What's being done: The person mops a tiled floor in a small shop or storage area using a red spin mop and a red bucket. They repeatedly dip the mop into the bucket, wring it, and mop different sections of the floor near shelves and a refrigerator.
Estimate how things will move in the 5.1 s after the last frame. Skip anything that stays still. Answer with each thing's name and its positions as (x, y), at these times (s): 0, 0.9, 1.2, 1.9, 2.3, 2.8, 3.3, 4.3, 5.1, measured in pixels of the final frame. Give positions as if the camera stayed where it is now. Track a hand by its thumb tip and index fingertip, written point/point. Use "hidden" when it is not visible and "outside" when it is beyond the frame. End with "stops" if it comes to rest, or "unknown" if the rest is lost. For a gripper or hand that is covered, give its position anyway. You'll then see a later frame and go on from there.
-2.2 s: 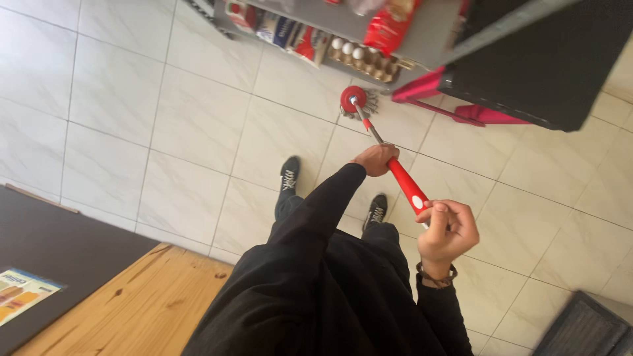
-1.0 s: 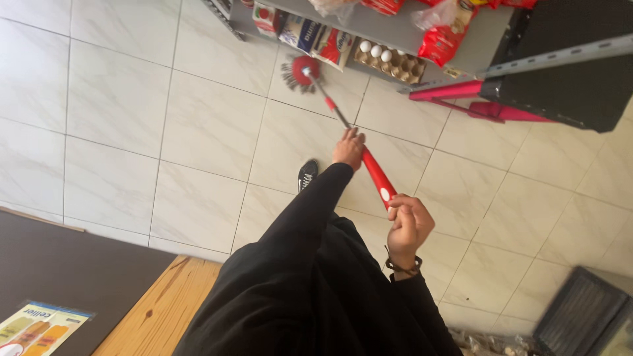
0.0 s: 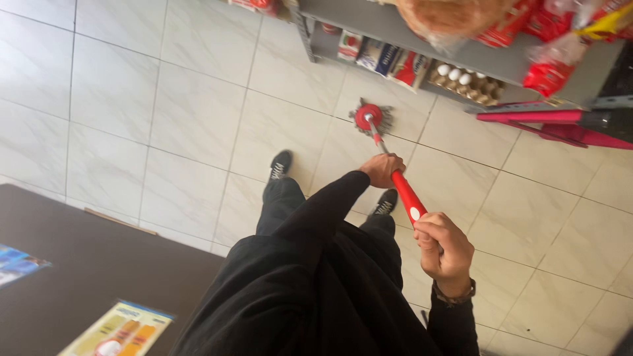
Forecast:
red spin mop: (398, 177) (289, 140) (352, 165) (292, 132) (203, 73) (193, 86) (273, 138) (32, 20) (105, 35)
left hand: (397, 182)/(397, 178) (304, 144)/(307, 138) (375, 170)/(369, 163) (313, 150)/(316, 145) (243, 95)/(245, 90) (233, 101)/(230, 93) (306, 156)/(310, 149) (112, 57)/(118, 49) (191, 80)/(191, 71)
right hand: (418, 227)/(410, 225) (293, 172)/(282, 171) (334, 202)/(322, 197) (283, 162)/(272, 157) (148, 75)/(144, 78) (148, 81)/(136, 79) (220, 138)/(207, 130) outside outside

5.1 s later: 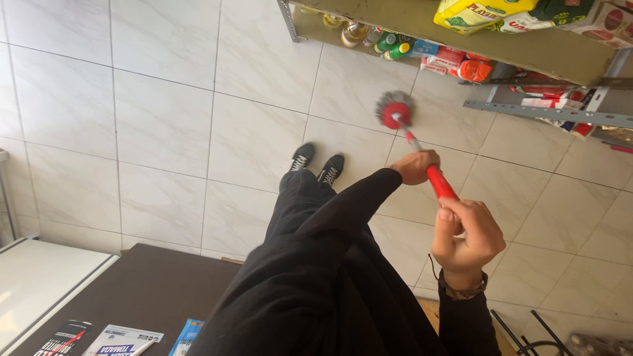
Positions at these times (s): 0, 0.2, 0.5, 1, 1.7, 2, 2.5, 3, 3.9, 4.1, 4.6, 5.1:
red spin mop: (433, 173) (433, 169) (342, 147) (133, 89) (229, 91) (211, 106) (133, 73) (106, 23) outside outside (45, 78) (143, 148)
left hand: (431, 173)/(438, 167) (434, 183)/(430, 177) (348, 154)/(346, 154) (195, 101)/(177, 96) (286, 107)/(276, 94) (255, 124)/(248, 119) (199, 83)/(190, 85) (193, 53)/(182, 43) (1, 46)/outside (13, 69)/outside (155, 92)/(144, 89) (208, 166)/(208, 162)
right hand: (445, 212)/(438, 206) (523, 214)/(562, 213) (430, 196)/(445, 185) (87, 112)/(78, 99) (139, 112)/(151, 98) (163, 143)/(181, 136) (13, 115)/(13, 107) outside outside outside outside (21, 171)/(39, 172)

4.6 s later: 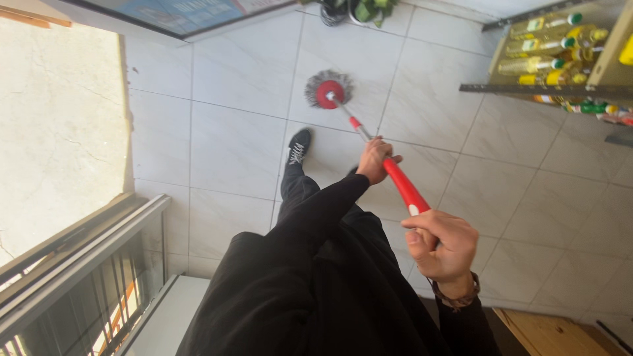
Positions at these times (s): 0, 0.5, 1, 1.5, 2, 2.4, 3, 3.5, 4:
red spin mop: (390, 165) (454, 218) (310, 164) (169, 137) (280, 163) (389, 208) (486, 238) (618, 235) outside
left hand: (402, 154)/(391, 151) (445, 218)/(446, 214) (316, 159)/(316, 161) (201, 137)/(195, 129) (304, 156)/(304, 154) (382, 190)/(386, 189) (450, 208)/(450, 208) (562, 206)/(566, 207) (582, 230)/(585, 231)
right hand: (405, 230)/(398, 225) (523, 278)/(512, 273) (355, 231)/(353, 229) (152, 167)/(152, 168) (235, 224)/(234, 218) (378, 276)/(376, 267) (543, 321)/(533, 326) outside outside

